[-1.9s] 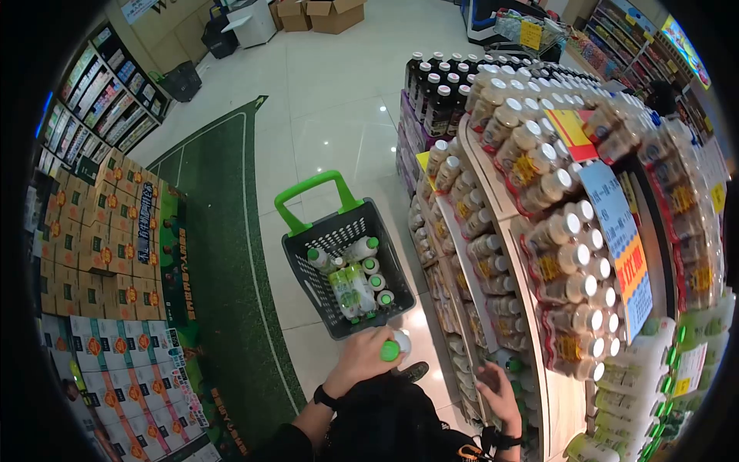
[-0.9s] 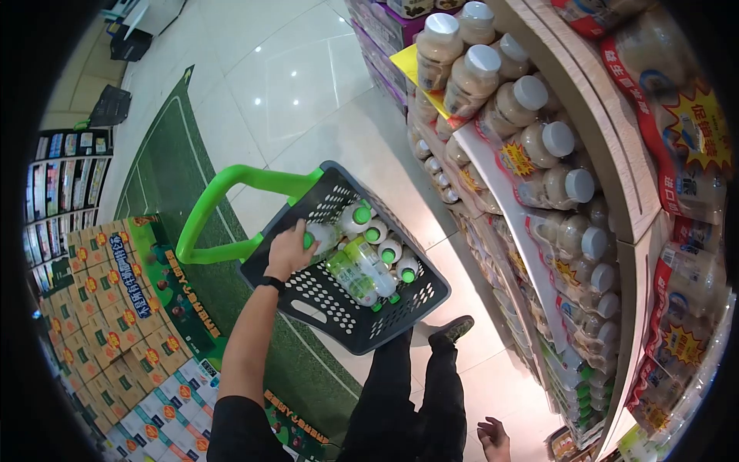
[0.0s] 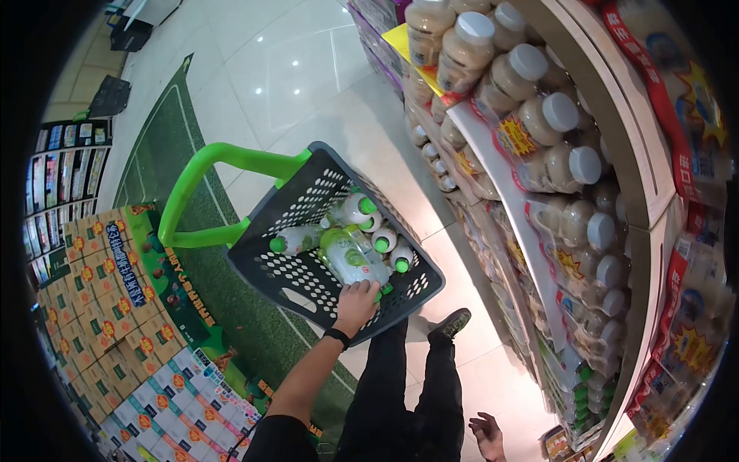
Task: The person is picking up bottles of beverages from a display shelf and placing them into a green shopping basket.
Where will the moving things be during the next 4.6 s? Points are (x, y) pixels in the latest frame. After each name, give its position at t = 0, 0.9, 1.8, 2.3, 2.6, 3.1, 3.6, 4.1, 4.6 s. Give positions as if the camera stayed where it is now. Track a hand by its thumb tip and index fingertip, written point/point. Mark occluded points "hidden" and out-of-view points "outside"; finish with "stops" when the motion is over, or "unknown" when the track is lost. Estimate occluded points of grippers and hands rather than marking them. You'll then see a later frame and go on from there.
white coconut water bottle with green cap: (345, 264) (345, 280) (345, 280) hidden hidden hidden hidden hidden hidden
white coconut water bottle with green cap: (643, 437) (643, 437) (643, 437) (643, 437) (643, 437) (658, 421) (648, 430) hidden hidden
left hand: (375, 298)/(373, 286) (348, 247)/(341, 228) (371, 330)/(367, 317) (576, 435)/(577, 428) (600, 450)/(602, 442) outside unknown
right hand: (476, 427)/(479, 415) (481, 425)/(486, 413) (542, 426)/(547, 413) unknown

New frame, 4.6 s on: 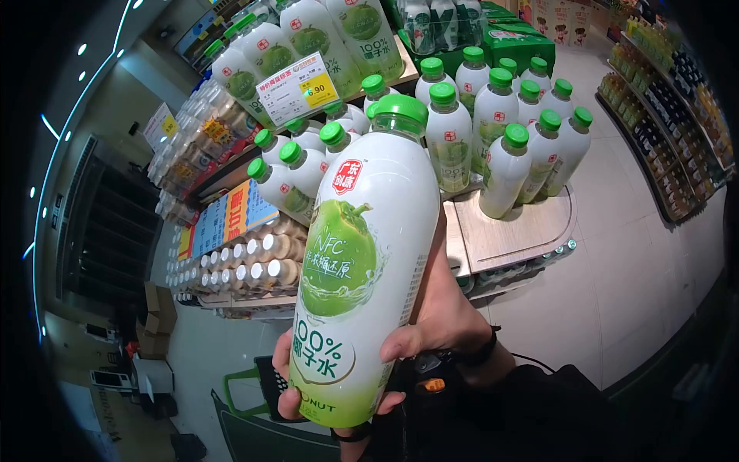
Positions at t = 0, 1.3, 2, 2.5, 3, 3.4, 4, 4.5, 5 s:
white coconut water bottle with green cap: (360, 266) (408, 281) (409, 274) (417, 273) stops
left hand: (404, 388)/(282, 370) (338, 430)/(342, 338) (373, 424)/(356, 330) (377, 420)/(363, 334) (380, 426)/(368, 344) (388, 426)/(363, 337) (389, 414)/(366, 330) stops
right hand: (379, 348)/(409, 175) (444, 341)/(354, 247) (436, 335)/(380, 243) (461, 336)/(374, 238) unknown

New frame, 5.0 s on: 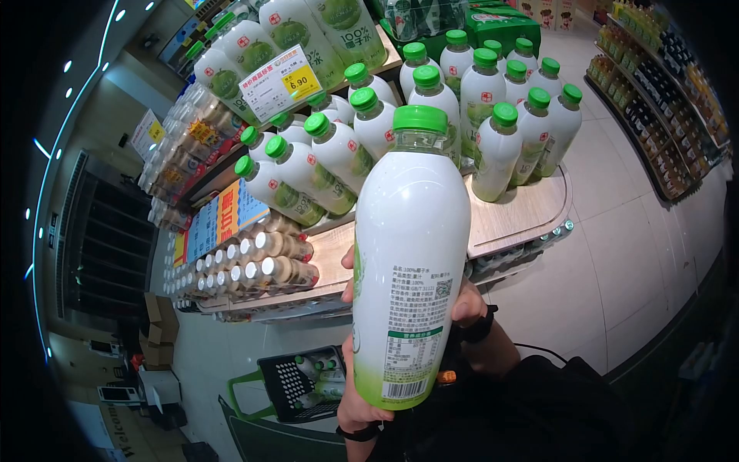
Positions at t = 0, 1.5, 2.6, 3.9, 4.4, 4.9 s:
white coconut water bottle with green cap: (410, 263) (395, 267) (304, 408) (304, 382) stops
left hand: (389, 412)/(362, 327) (374, 371)/(345, 312) (313, 407)/(298, 411) (312, 382)/(307, 386) unknown
right hand: (459, 311)/(370, 221) (398, 349)/(391, 217) (320, 350)/(299, 322) (371, 298)/(388, 287) unknown

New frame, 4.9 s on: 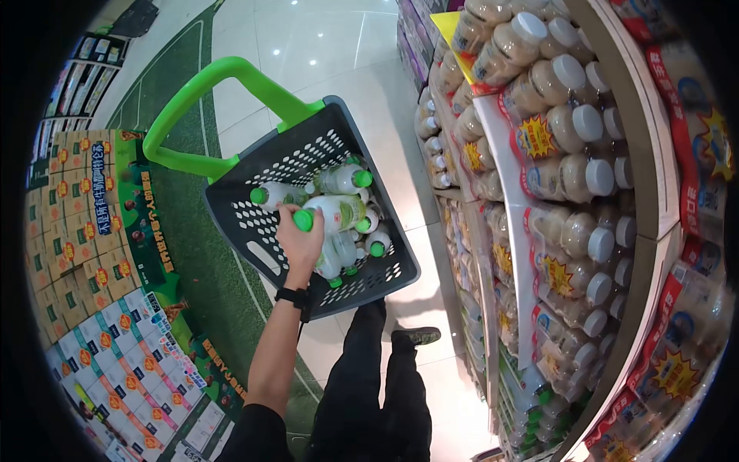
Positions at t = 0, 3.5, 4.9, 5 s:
white coconut water bottle with green cap: (335, 214) (461, 449) hidden hidden
left hand: (323, 209)/(305, 209) outside/(429, 449) unknown
right hand: (566, 461)/(575, 460) (579, 454)/(569, 460) outside unknown

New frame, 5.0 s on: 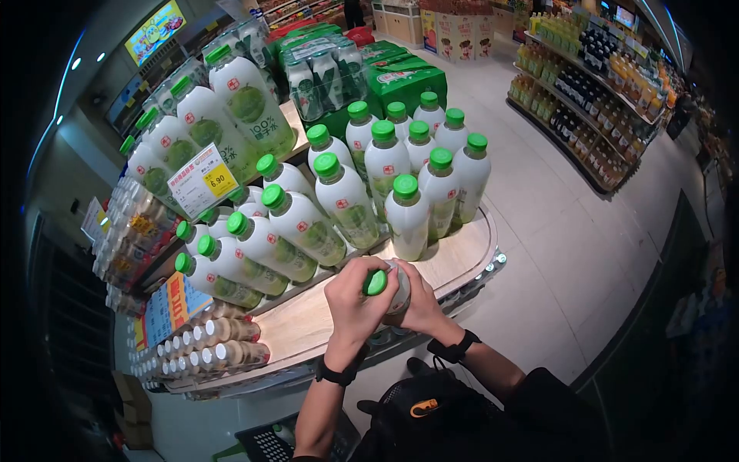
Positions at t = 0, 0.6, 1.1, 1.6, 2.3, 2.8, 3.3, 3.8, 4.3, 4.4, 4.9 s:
white coconut water bottle with green cap: (389, 289) (380, 271) (378, 246) (376, 245) (386, 251) (385, 252) (368, 242) (399, 277) stops
left hand: (393, 269)/(383, 263) (391, 295)/(358, 268) (395, 272)/(358, 260) (392, 275)/(362, 260) (388, 287)/(357, 255) (382, 286)/(349, 254) (389, 265)/(336, 237) (380, 337)/(363, 311) outside outside outside
right hand: (378, 311)/(397, 256) (382, 299)/(394, 252) (401, 286)/(404, 264) (404, 286)/(405, 257) (401, 290)/(401, 273) (400, 289)/(402, 276) (397, 288)/(399, 277) (408, 303)/(408, 300) (401, 338)/(402, 337) (378, 359)/(379, 357) (312, 368)/(315, 367)

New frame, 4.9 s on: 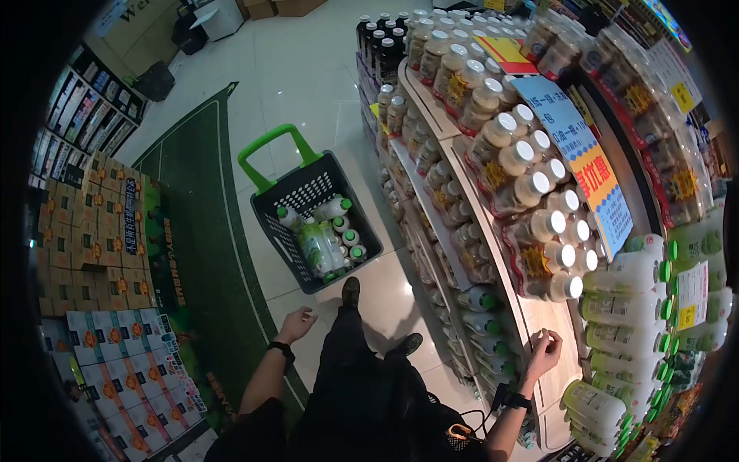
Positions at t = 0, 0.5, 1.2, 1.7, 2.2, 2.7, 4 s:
white coconut water bottle with green cap: (331, 208) (331, 208) (335, 197) (325, 199) (372, 267) (557, 367) (620, 359)
left hand: (315, 310)/(308, 303) (342, 212)/(338, 199) (349, 197)/(348, 190) (323, 203)/(325, 192) (379, 277)/(382, 256) (588, 391)/(605, 374) (639, 379)/(652, 365)
right hand: (550, 337)/(549, 337) (548, 328)/(548, 331) (550, 330)/(552, 334) (548, 327)/(543, 329) (567, 307)/(568, 306) (570, 378)/(589, 359) (596, 372)/(598, 377)

